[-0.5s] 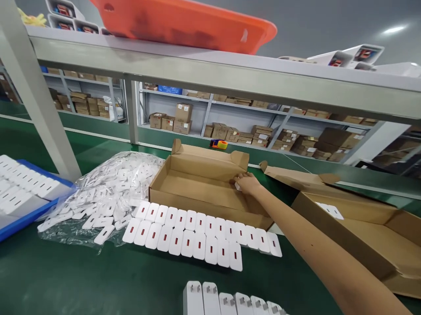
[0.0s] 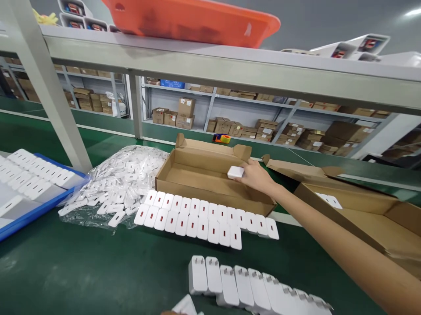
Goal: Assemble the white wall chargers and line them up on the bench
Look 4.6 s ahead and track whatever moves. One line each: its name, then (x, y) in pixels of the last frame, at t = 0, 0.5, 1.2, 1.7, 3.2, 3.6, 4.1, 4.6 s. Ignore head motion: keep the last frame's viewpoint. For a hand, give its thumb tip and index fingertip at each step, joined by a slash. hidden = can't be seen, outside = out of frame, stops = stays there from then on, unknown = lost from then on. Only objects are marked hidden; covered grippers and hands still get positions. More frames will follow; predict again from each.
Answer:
white wall charger: (236, 173) hidden outside hidden outside outside outside outside
right hand: (235, 178)/(238, 172) outside outside unknown

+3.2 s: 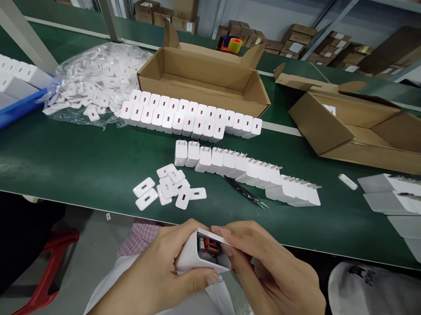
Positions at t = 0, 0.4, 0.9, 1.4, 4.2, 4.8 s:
white wall charger: (201, 252) (197, 251) (191, 251) (196, 239) (233, 134) (233, 134)
white wall charger: (312, 195) (312, 195) (312, 195) (312, 195) (312, 195) (234, 191)
white slotted charger cover: (214, 236) (209, 243) (204, 241) (197, 236) (234, 132) (234, 132)
left hand: (222, 270)/(222, 250) (215, 262)/(199, 226) (202, 259)/(197, 235) (194, 217)/(204, 229) unknown
right hand: (229, 240)/(215, 239) (218, 261)/(204, 246) (199, 258)/(200, 241) (197, 252)/(201, 237) (282, 146)/(276, 137) unknown

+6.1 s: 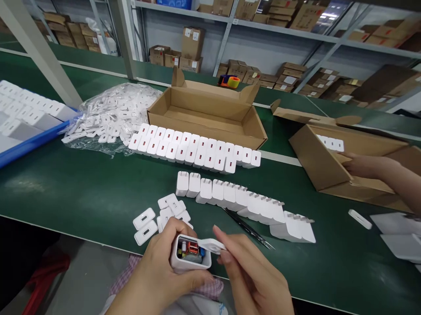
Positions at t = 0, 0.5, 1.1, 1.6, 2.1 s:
white wall charger: (191, 254) (193, 266) (182, 272) (195, 262) (218, 272)
white slotted charger cover: (211, 245) (199, 249) (190, 259) (197, 259) (213, 272)
left hand: (211, 273)/(189, 245) (209, 291)/(196, 256) (195, 274)/(186, 259) (193, 233)/(203, 254) (205, 250)/(230, 251)
right hand: (227, 251)/(211, 227) (218, 259)/(199, 246) (186, 303)/(184, 260) (207, 274)/(201, 249) (223, 259)/(212, 256)

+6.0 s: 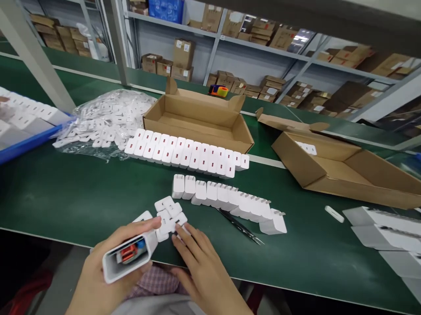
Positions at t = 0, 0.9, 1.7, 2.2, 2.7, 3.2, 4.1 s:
white wall charger: (130, 255) (180, 276) (181, 285) (190, 279) (188, 281) (183, 272) (193, 289)
white slotted charger cover: (178, 222) (191, 257) (196, 276) (203, 263) (195, 265) (189, 259) (191, 282)
left hand: (151, 250)/(150, 229) (199, 293)/(193, 279) (195, 301)/(188, 285) (206, 289)/(196, 275) (212, 299)/(198, 284) (196, 271)/(187, 259) (187, 248)/(196, 269)
right hand: (177, 265)/(172, 236) (206, 261)/(188, 252) (197, 271)/(184, 268) (214, 266)/(196, 260) (207, 268)/(196, 269) outside/(190, 257) (196, 311)/(187, 286)

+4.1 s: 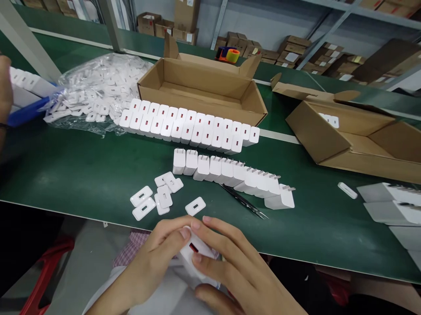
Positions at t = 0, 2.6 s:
white wall charger: (197, 255) (248, 156)
white slotted charger cover: (195, 249) (248, 155)

